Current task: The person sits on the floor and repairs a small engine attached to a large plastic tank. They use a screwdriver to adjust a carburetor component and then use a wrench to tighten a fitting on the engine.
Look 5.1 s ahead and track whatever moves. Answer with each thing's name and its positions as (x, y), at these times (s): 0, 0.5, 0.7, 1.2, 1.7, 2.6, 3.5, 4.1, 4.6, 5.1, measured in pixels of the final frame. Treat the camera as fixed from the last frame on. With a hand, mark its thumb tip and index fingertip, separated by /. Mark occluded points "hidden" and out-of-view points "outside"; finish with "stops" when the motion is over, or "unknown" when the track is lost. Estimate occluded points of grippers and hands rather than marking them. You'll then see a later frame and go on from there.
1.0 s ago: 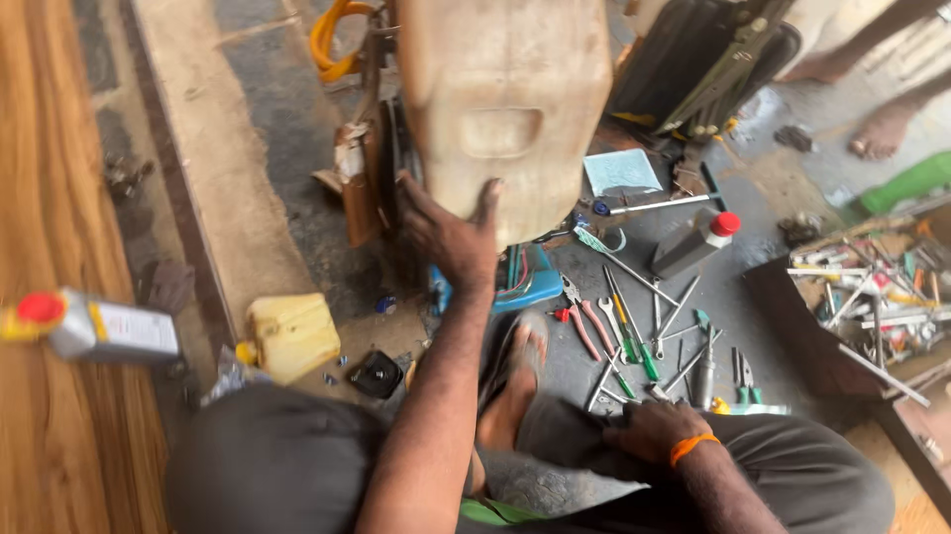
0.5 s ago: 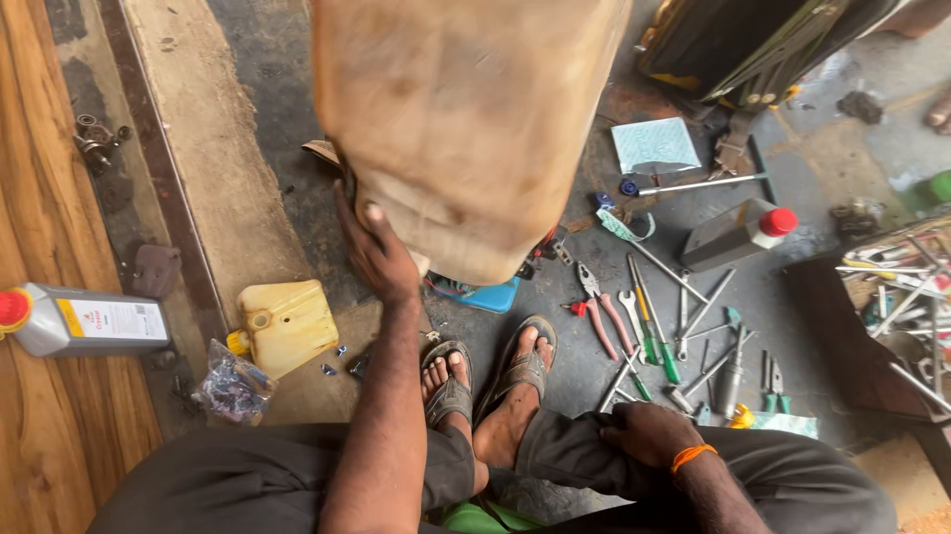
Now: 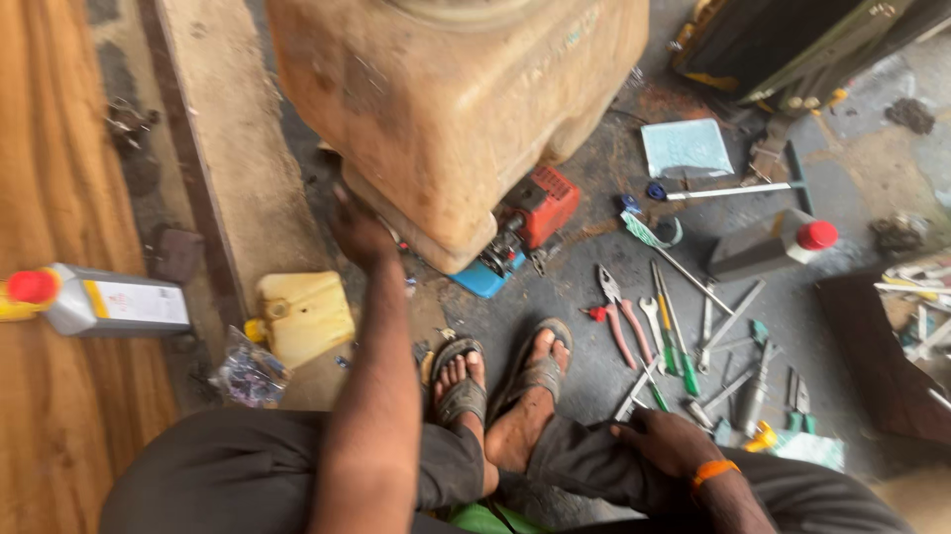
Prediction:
left hand: (338, 186)/(357, 190) (365, 250)/(383, 253) (339, 239)/(359, 224) (343, 231)/(357, 227) (421, 257)/(421, 258) (442, 229)/(449, 222) (457, 234)/(447, 222) (471, 231)/(463, 220) (470, 222)/(457, 212) (504, 233)/(474, 220)
right hand: (614, 429)/(632, 432) (628, 419)/(634, 413) (631, 419)/(634, 404) (630, 413)/(638, 401) (618, 402)/(625, 387) (605, 402)/(611, 381) (606, 404)/(614, 387) (577, 375)/(583, 354) (524, 293)/(527, 244) (516, 281)/(527, 247)

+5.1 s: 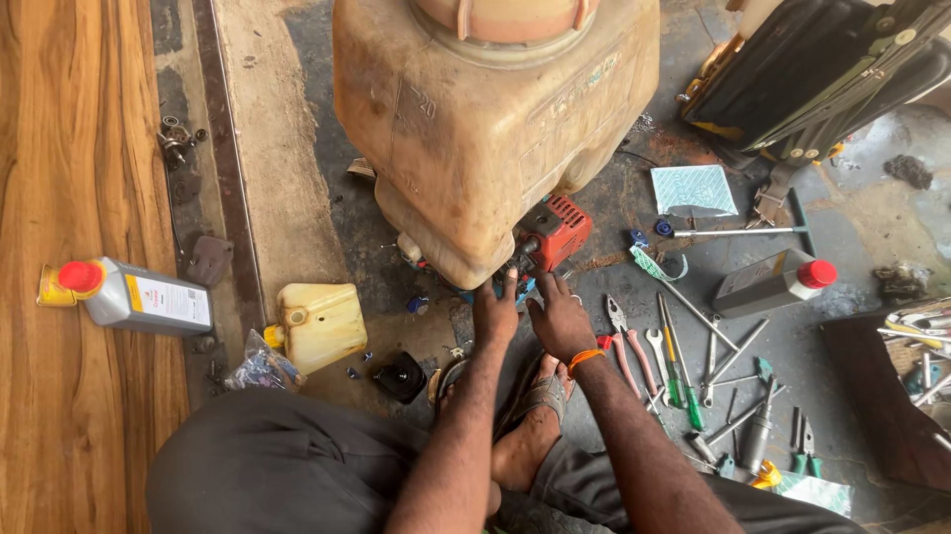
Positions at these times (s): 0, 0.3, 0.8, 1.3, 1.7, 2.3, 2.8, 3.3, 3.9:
clear plastic bag of small parts: (260, 368) (260, 368) (260, 368) (260, 368) (260, 368) (260, 368) (260, 368) (232, 322) (620, 325)
left hand: (519, 259)/(491, 246) (516, 266)/(492, 253) (516, 266)/(492, 250) (516, 266)/(492, 252) (514, 266)/(496, 255) (515, 328)/(488, 317) (257, 368)/(227, 323) (209, 304)/(201, 303) (536, 293)/(573, 303)
right hand: (528, 307)/(540, 274) (522, 312)/(535, 299) (511, 317)/(544, 263) (513, 320)/(545, 262) (515, 319)/(546, 265) (518, 318)/(543, 262) (520, 339)/(547, 281) (515, 329)/(543, 272) (604, 346)/(616, 305)

